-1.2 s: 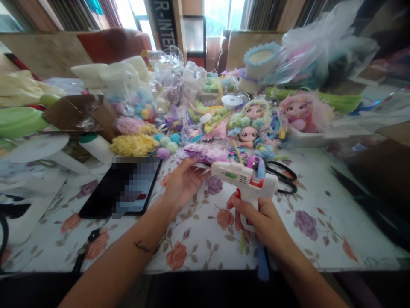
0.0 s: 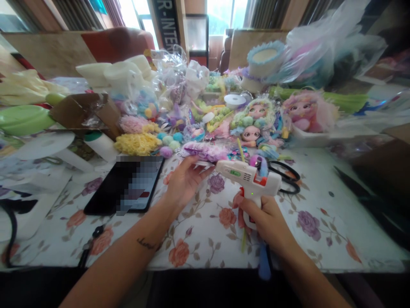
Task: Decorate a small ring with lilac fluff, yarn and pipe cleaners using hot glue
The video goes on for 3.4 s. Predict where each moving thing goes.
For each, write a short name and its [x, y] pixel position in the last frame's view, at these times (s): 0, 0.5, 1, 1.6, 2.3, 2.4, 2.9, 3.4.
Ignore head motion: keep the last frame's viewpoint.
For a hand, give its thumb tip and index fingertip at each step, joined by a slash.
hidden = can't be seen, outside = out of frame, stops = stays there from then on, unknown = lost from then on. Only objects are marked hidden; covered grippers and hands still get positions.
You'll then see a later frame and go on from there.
lilac fluffy doll ring ornament: [204, 153] [205, 152] [205, 153] [206, 152] [205, 151] [203, 150] [196, 147] [202, 149]
white hot glue gun: [252, 181] [250, 180] [254, 179] [255, 178] [257, 179] [256, 179] [393, 184] [346, 165]
right hand: [234, 196]/[235, 216] [233, 197]/[233, 216] [237, 196]/[240, 218] [238, 195]/[242, 214] [236, 195]/[232, 196] [236, 194]/[232, 194] [349, 193]/[335, 196] [330, 177]/[333, 182]

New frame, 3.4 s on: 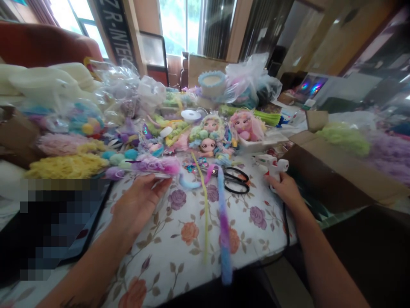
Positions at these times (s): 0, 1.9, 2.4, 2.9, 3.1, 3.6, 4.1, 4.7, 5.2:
lilac fluffy doll ring ornament: [155, 167] [165, 174] [165, 174] [165, 175] [165, 175] [163, 177] [162, 178] [163, 178] [165, 176]
yellow-green pipe cleaner: [206, 202] [221, 244] [222, 247] [224, 248] [228, 247] [230, 253] [224, 253] [226, 250] [227, 246]
left hand: [156, 175]/[153, 174] [177, 185]/[163, 173] unknown
right hand: [266, 176]/[270, 179] [181, 187]/[183, 191] [181, 186]/[181, 192] [181, 186]/[181, 193] [181, 187]/[180, 195] [176, 192]/[169, 195] [176, 193]/[165, 194] [178, 185]/[167, 189] [180, 186]/[168, 186]

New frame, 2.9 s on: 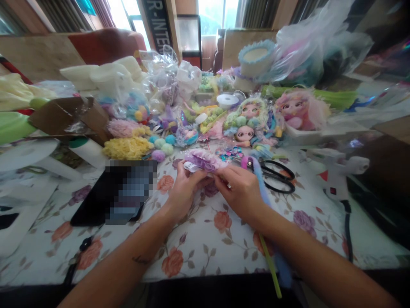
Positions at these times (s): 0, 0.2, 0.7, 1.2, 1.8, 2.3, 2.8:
yellow-green pipe cleaner: [265, 248] [270, 249] [274, 256] [271, 255] [270, 250] [270, 247] [272, 247]
left hand: [209, 171]/[197, 164] [206, 171]/[195, 167] [198, 167]/[194, 169] [192, 165]/[190, 165] [194, 163]/[195, 160] [196, 164]/[196, 162] [200, 161]/[189, 159]
right hand: [217, 174]/[216, 181] [217, 175]/[215, 183] [212, 179]/[205, 181] [213, 180]/[201, 180] [214, 172]/[203, 175] [215, 174]/[204, 172] [212, 180]/[203, 166]

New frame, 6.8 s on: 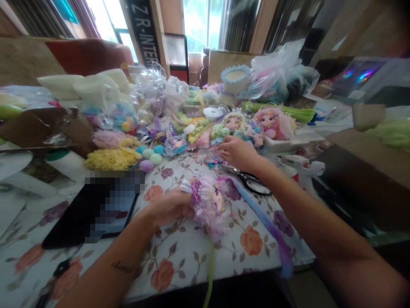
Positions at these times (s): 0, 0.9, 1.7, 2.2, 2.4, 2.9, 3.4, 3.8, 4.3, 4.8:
lilac fluffy doll ring ornament: [208, 204] [204, 199] [202, 187] [203, 187] [202, 188] [201, 184] [187, 164] [192, 166] stops
yellow-green pipe cleaner: [209, 264] [204, 256] [216, 247] [216, 245] [215, 245] [216, 245] [221, 187] [244, 202] [242, 200] [240, 198]
blue and purple fuzzy strip: [262, 217] [252, 213] [253, 217] [254, 215] [253, 215] [254, 216] [199, 185] [200, 191] [200, 185] [199, 187]
blue and purple mermaid doll ornament: [176, 145] [176, 145] [176, 145] [171, 142] [165, 135] [174, 145] stops
right hand: [221, 153]/[218, 152] [201, 156]/[197, 155] [192, 135]/[192, 138] [186, 156]/[178, 157] [187, 146]/[177, 146] [185, 151]/[184, 148] [206, 180]/[199, 182] [200, 192]/[189, 178] [201, 192]/[193, 175] [199, 193]/[192, 174]

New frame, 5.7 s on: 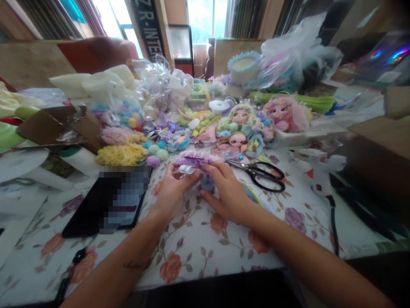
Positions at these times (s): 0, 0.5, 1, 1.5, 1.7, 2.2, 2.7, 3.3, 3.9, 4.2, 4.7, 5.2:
yellow-green pipe cleaner: [252, 194] [251, 194] [248, 194] [251, 194] [250, 194] [253, 194] [253, 195] [254, 197] [254, 199] [254, 199] [198, 174] [200, 174]
blue and purple fuzzy strip: [206, 182] [207, 182] [205, 182] [206, 181] [206, 181] [208, 179] [207, 178] [211, 175] [218, 185] [264, 208] [260, 205] hidden
left hand: [200, 170]/[190, 162] [198, 169]/[190, 162] [199, 171]/[184, 162] [198, 169]/[185, 162] [199, 171]/[185, 162] [199, 169]/[187, 162] [198, 168]/[189, 162] [188, 161]/[189, 163] [191, 163]/[191, 164] stops
right hand: [206, 189]/[200, 170] [205, 190]/[200, 170] [206, 188]/[197, 170] [206, 189]/[198, 171] [205, 189]/[198, 171] [205, 187]/[200, 167] [208, 185]/[202, 169] [214, 180]/[206, 165] [213, 180]/[202, 170] [209, 183]/[196, 172] [211, 184]/[199, 180] [206, 180]/[204, 184]

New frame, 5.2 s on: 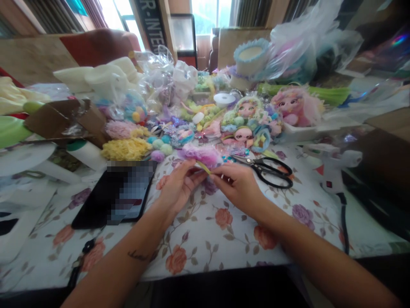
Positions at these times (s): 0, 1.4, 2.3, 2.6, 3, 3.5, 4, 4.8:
yellow-green pipe cleaner: [205, 169] [255, 233] [247, 233] [256, 231] [257, 232] [257, 232] [257, 236] [257, 236]
left hand: [197, 160]/[195, 161] [207, 166]/[194, 153] [198, 164]/[199, 162] [199, 165]/[198, 164] [199, 161]/[203, 158] [198, 164]/[201, 160] [199, 168]/[201, 166] [204, 169]/[200, 166]
right hand: [211, 175]/[209, 179] [207, 168]/[213, 171] [208, 173]/[198, 164] [212, 173]/[200, 170] [216, 169]/[203, 170] [217, 170]/[205, 170] [215, 175]/[198, 173] [215, 175]/[199, 175]

